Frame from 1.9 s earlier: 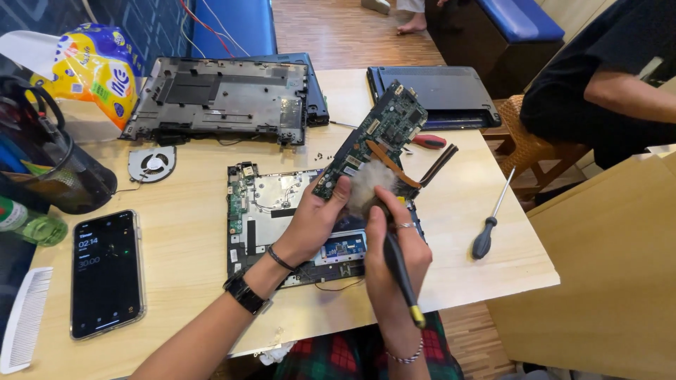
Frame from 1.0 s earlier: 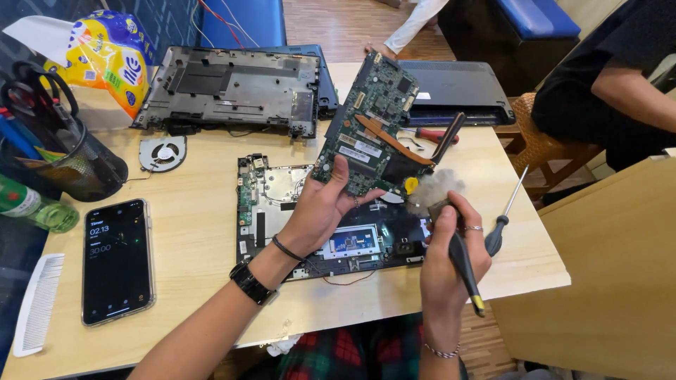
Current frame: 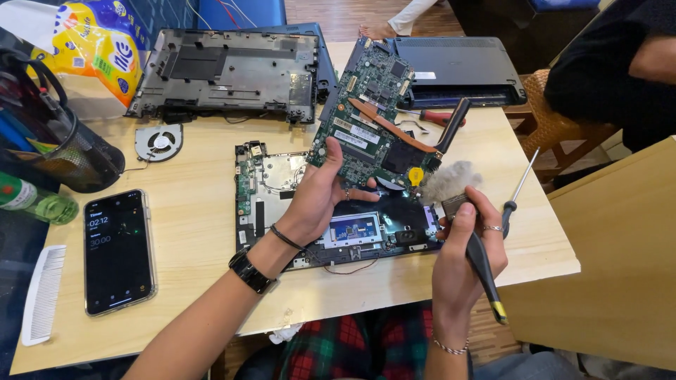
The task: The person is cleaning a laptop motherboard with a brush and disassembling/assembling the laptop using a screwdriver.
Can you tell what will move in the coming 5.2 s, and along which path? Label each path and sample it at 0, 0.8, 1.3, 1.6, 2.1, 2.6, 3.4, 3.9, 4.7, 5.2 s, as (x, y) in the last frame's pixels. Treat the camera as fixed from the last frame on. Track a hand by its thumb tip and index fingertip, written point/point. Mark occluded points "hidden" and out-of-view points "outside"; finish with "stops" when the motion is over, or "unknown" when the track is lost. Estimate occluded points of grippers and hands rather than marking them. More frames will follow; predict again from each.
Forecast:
black-handled cleaning brush: (471, 236) (466, 228) (446, 224) (401, 220) (425, 217) (439, 209) (401, 206) (435, 206) (386, 216) (418, 194)
left hand: (334, 139)/(371, 158) (339, 144)/(374, 159) (337, 144)/(374, 160) (346, 147)/(377, 168) (350, 148)/(356, 193) (333, 136)/(366, 131) (327, 138)/(361, 119) (318, 127)/(364, 125) (328, 138)/(385, 157) (316, 129)/(353, 114)
right hand: (469, 208)/(466, 190) (465, 196)/(464, 181) (442, 195)/(447, 180) (390, 185)/(393, 168) (414, 191)/(420, 172) (433, 183)/(433, 169) (385, 188)/(406, 158) (423, 183)/(433, 160) (364, 197)/(373, 169) (401, 170)/(404, 152)

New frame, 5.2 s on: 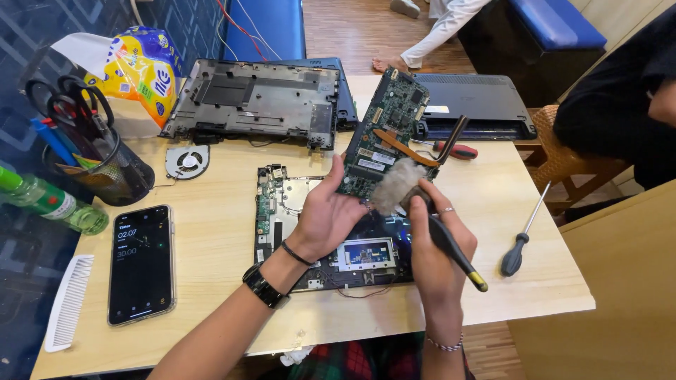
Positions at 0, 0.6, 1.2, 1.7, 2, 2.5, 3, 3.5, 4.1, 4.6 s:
green laptop motherboard: (390, 138) (388, 138) (366, 137) (355, 156) (357, 165) (331, 147) (302, 118) (255, 93) (270, 109) (263, 104)
black-handled cleaning brush: (432, 222) (437, 216) (485, 212) (492, 214) (480, 233) (491, 237) (321, 234) (365, 212) (402, 191) (363, 191)
left hand: (338, 157)/(372, 144) (344, 155)/(378, 149) (314, 136)/(338, 133) (304, 131)/(297, 145) (311, 136)/(284, 162) (279, 132)/(293, 145) (245, 124)/(266, 137) (199, 108)/(216, 102) (219, 115)/(229, 108) (208, 113)/(226, 108)
right hand: (416, 198)/(419, 181) (423, 192)/(432, 172) (481, 186)/(491, 170) (480, 187)/(471, 177) (463, 208)/(455, 196) (478, 212)/(479, 195) (307, 231)/(301, 214) (352, 207)/(353, 202) (389, 183)/(398, 187) (345, 194)/(344, 187)

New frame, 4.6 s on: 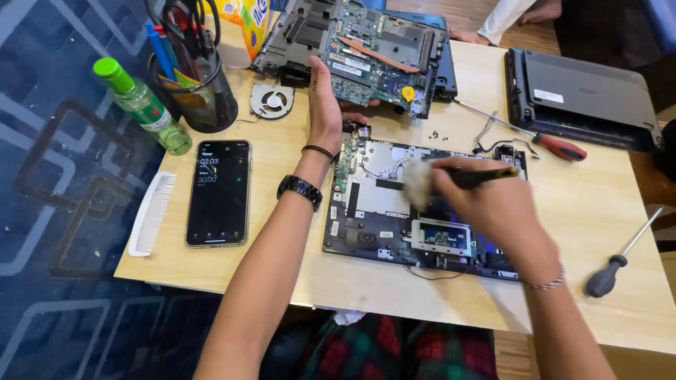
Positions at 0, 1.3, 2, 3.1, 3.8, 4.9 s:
green laptop motherboard: (364, 58) (361, 62) (357, 67) (358, 70) (358, 72) (358, 66)
black-handled cleaning brush: (456, 177) (569, 181) (530, 183) (594, 193) (329, 214) (598, 263)
left hand: (311, 57)/(319, 56) (304, 63)/(302, 60) (303, 67)/(303, 62) (305, 66)/(304, 63) (304, 68)/(300, 65) (304, 66)/(308, 61)
right hand: (438, 176)/(433, 168) (547, 176)/(554, 203) (509, 178)/(505, 175) (573, 184)/(564, 198) (338, 208)/(341, 199) (591, 234)/(566, 230)

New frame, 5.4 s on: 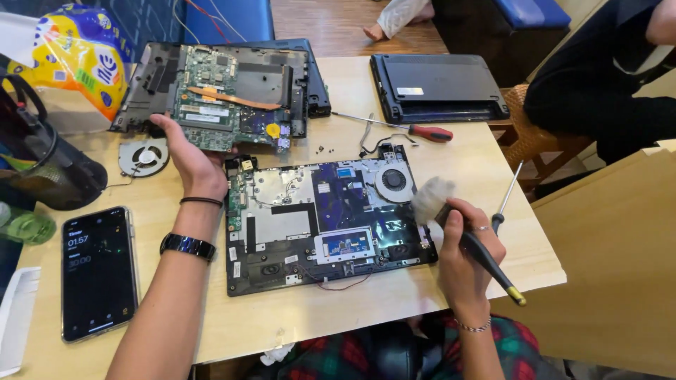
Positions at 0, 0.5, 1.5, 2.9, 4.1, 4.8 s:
black-handled cleaning brush: (463, 236) (400, 203) (263, 171) (337, 189) (491, 186) (448, 199)
black-handled screwdriver: (499, 216) (499, 216) (499, 216) (499, 216) (499, 216) (539, 235)
left hand: (151, 119)/(168, 114) (150, 114)/(160, 110) (152, 119)/(164, 115) (200, 110)/(166, 95) (209, 108)/(189, 96) (201, 106)/(185, 93)
right hand: (457, 213)/(449, 204) (376, 192)/(384, 179) (245, 181)/(254, 175) (356, 168)/(326, 188) (523, 214)/(523, 207) (536, 243)/(539, 234)

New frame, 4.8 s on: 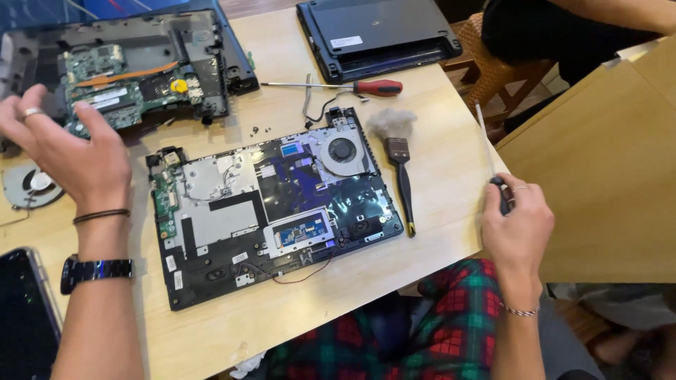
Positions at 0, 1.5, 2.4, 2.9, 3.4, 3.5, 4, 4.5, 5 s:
black-handled screwdriver: (496, 177) (80, 87) (64, 88) (66, 86) (65, 84) (65, 79) (81, 78) (99, 75) (69, 77)
left hand: (76, 102)/(45, 89) (63, 115)/(75, 106) (60, 112)/(75, 105) (59, 111)/(75, 103) (64, 109)/(80, 103) (62, 107)/(79, 100) (61, 110)/(79, 104) (63, 109)/(79, 103) (48, 104)/(60, 97)
right hand: (495, 188)/(498, 177) (39, 50)/(98, 54) (32, 47)/(56, 21) (36, 49)/(65, 23) (25, 38)/(81, 34) (28, 37)/(65, 24) (46, 36)/(74, 19) (71, 24)/(122, 31) (45, 51)/(43, 9)

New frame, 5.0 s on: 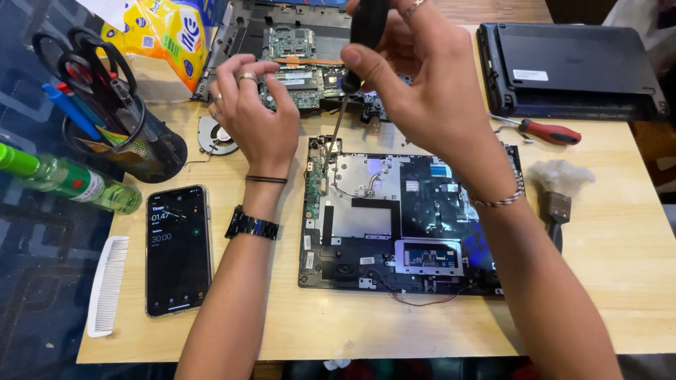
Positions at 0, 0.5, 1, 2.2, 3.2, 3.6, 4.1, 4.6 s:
black-handled screwdriver: (352, 78) (364, 71) (335, 70) (315, 87) (303, 94) (325, 80) (333, 75) (324, 78)
left hand: (269, 79)/(278, 74) (356, 124)/(368, 132) (300, 144)/(291, 163) (324, 136)/(319, 145) (331, 138)/(309, 139) (347, 144)/(332, 126) (329, 142)/(313, 144) (337, 143)/(325, 141)
right hand: (341, 51)/(351, 14) (371, 66)/(361, 36) (292, 97)/(314, 16) (314, 92)/(282, 40) (299, 70)/(263, 30) (305, 46)/(316, 30) (291, 73)/(283, 30) (301, 68)/(302, 13)

